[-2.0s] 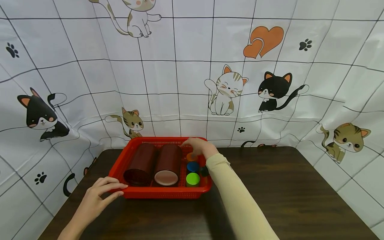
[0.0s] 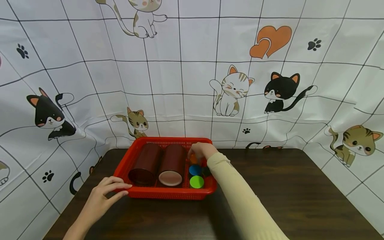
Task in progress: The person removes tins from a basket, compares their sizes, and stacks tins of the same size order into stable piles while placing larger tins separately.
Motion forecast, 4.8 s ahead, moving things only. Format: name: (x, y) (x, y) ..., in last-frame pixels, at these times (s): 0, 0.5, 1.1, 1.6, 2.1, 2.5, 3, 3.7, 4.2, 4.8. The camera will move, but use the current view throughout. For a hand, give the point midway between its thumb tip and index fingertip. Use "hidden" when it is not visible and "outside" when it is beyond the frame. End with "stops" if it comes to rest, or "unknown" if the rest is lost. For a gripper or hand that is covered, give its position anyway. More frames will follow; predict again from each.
small orange tin: (194, 159) (194, 155) (196, 152) (199, 151) (214, 153) (225, 157) (232, 164) (236, 173) (235, 178) (237, 184)
right hand: (192, 161) (191, 156) (191, 153) (193, 151) (207, 152) (219, 156) (227, 162) (230, 172) (230, 177) (233, 182)

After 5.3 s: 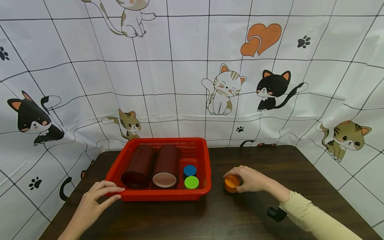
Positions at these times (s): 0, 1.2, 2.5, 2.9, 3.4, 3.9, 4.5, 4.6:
right hand: (228, 182) (228, 183) (228, 180) (227, 171) (218, 157) (201, 148) (185, 150) (183, 151)

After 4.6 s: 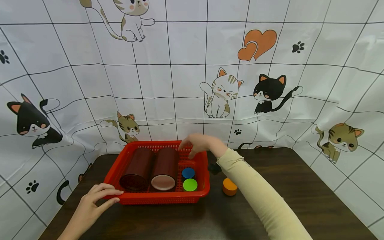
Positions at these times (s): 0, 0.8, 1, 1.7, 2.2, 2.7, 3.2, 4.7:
small blue tin: (188, 173) (188, 173) (188, 173) (188, 174) (187, 173) (187, 170) (188, 168) (203, 160)
right hand: (181, 154) (179, 163) (180, 166) (183, 174) (184, 175) (183, 172) (182, 168) (196, 160)

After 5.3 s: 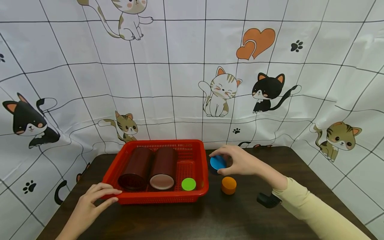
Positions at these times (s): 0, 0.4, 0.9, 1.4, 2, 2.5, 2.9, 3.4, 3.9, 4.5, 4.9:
small blue tin: (218, 164) (225, 166) (228, 169) (230, 173) (229, 177) (229, 178) stops
right hand: (211, 164) (219, 166) (224, 168) (225, 172) (225, 176) (226, 178) (226, 178) (226, 179) (227, 178) (224, 179) (222, 175)

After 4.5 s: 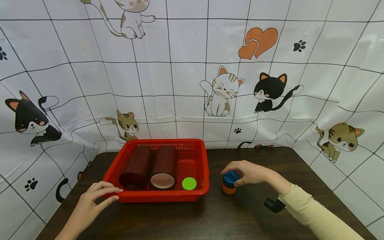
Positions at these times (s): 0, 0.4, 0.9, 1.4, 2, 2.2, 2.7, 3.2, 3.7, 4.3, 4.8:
right hand: (225, 179) (222, 174) (209, 162) (192, 163) (184, 174) (182, 176) (183, 185) (183, 187) (182, 187) (182, 183) (183, 180)

